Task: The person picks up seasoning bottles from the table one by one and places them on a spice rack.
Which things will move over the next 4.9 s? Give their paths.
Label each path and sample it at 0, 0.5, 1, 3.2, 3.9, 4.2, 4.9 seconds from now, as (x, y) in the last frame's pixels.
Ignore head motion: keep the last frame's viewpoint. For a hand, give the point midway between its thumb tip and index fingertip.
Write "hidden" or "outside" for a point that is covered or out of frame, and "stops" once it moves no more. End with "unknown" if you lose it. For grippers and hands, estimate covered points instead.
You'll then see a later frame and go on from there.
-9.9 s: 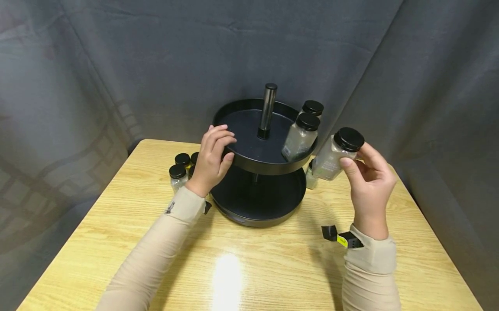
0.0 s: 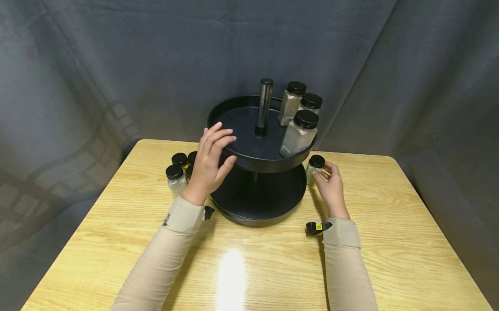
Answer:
green seasoning bottle with black lid: (314, 170) (314, 171) (315, 171) (330, 156) stops
right hand: (323, 167) (323, 168) (323, 169) (343, 150) (347, 147) stops

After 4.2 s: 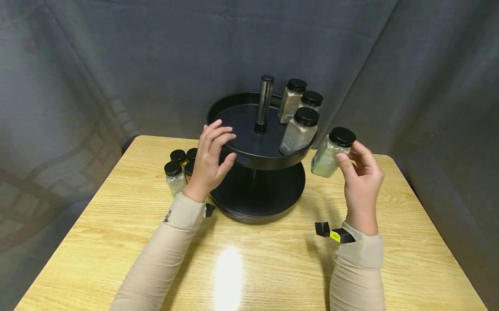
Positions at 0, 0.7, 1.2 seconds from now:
green seasoning bottle with black lid: (333, 152) (333, 152) (320, 147)
right hand: (348, 146) (351, 146) (337, 139)

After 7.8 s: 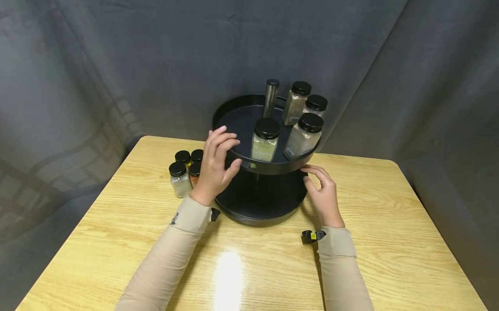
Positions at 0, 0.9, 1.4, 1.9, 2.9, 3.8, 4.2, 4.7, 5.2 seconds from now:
left hand: (241, 150) (241, 150) (242, 150) (235, 150) (188, 160) (175, 175) stops
right hand: (309, 174) (301, 202) stops

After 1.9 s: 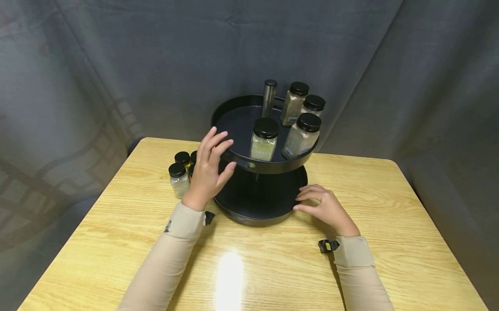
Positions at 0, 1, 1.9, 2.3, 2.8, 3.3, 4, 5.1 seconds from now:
white seasoning bottle with black lid: (179, 180) (179, 180) (180, 180) (180, 180) (180, 181) (180, 180) (179, 185) (192, 185)
left hand: (234, 150) (188, 161) (175, 176) (177, 177) (176, 179) (176, 179) (175, 184) (187, 184)

